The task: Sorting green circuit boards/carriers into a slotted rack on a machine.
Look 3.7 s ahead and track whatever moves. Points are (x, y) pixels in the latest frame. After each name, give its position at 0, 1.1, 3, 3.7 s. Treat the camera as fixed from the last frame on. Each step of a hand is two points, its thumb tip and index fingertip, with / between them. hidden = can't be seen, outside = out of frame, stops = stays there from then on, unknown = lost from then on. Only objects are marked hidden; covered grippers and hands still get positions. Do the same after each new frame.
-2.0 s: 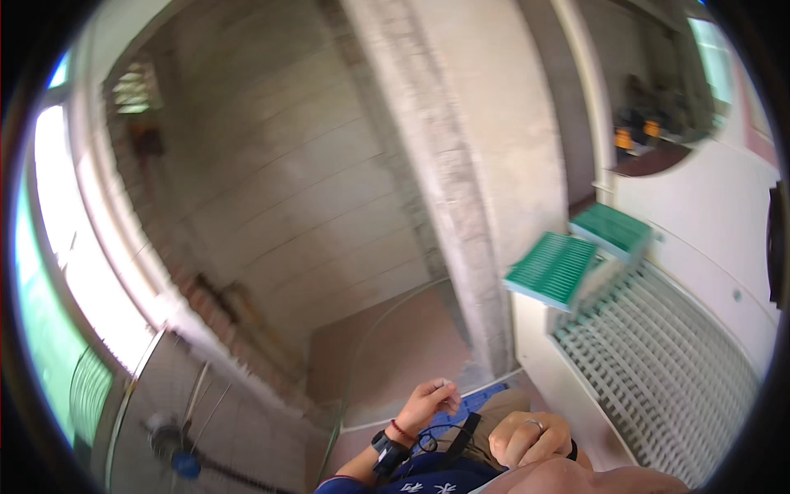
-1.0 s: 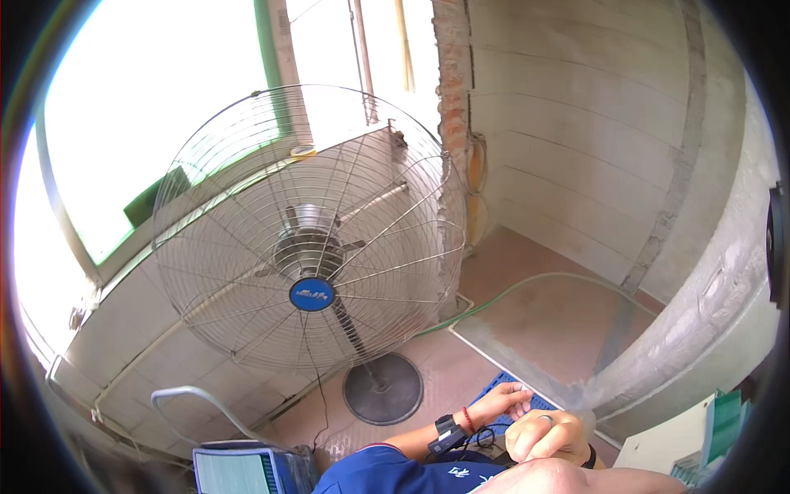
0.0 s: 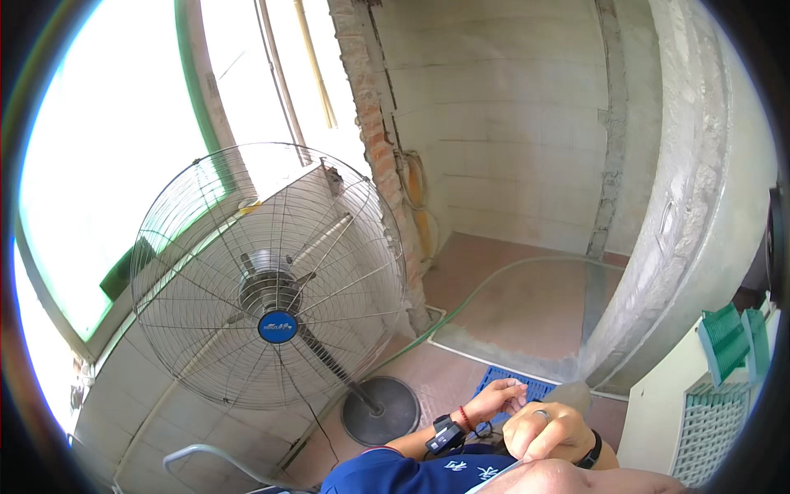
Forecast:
right hand: (535, 467)/(530, 463) (544, 441)/(542, 443) unknown

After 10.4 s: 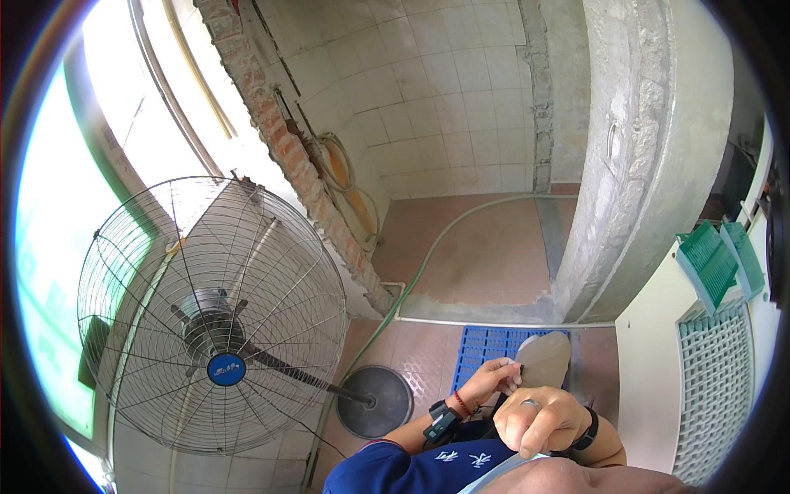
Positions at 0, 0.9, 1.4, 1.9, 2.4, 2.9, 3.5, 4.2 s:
right hand: (537, 458)/(523, 459) (538, 459)/(525, 458) (532, 458)/(523, 458) (560, 451)/(546, 452) (586, 446)/(573, 447) (577, 451)/(564, 451) (580, 450)/(569, 451) (671, 434)/(660, 431)

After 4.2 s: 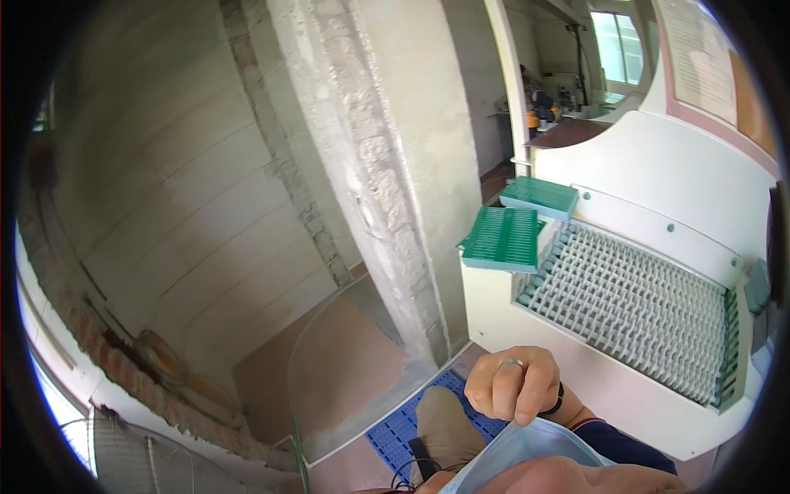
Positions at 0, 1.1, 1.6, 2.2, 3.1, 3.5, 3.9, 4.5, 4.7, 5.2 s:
right hand: (538, 421)/(524, 427) (586, 407)/(570, 421) (578, 425)/(579, 421) (558, 440)/(563, 436) (569, 454)/(551, 445) (613, 418)/(561, 404) (655, 357)/(611, 354) (573, 279)/(562, 285) (553, 263)/(550, 269) (548, 286)/(516, 289)

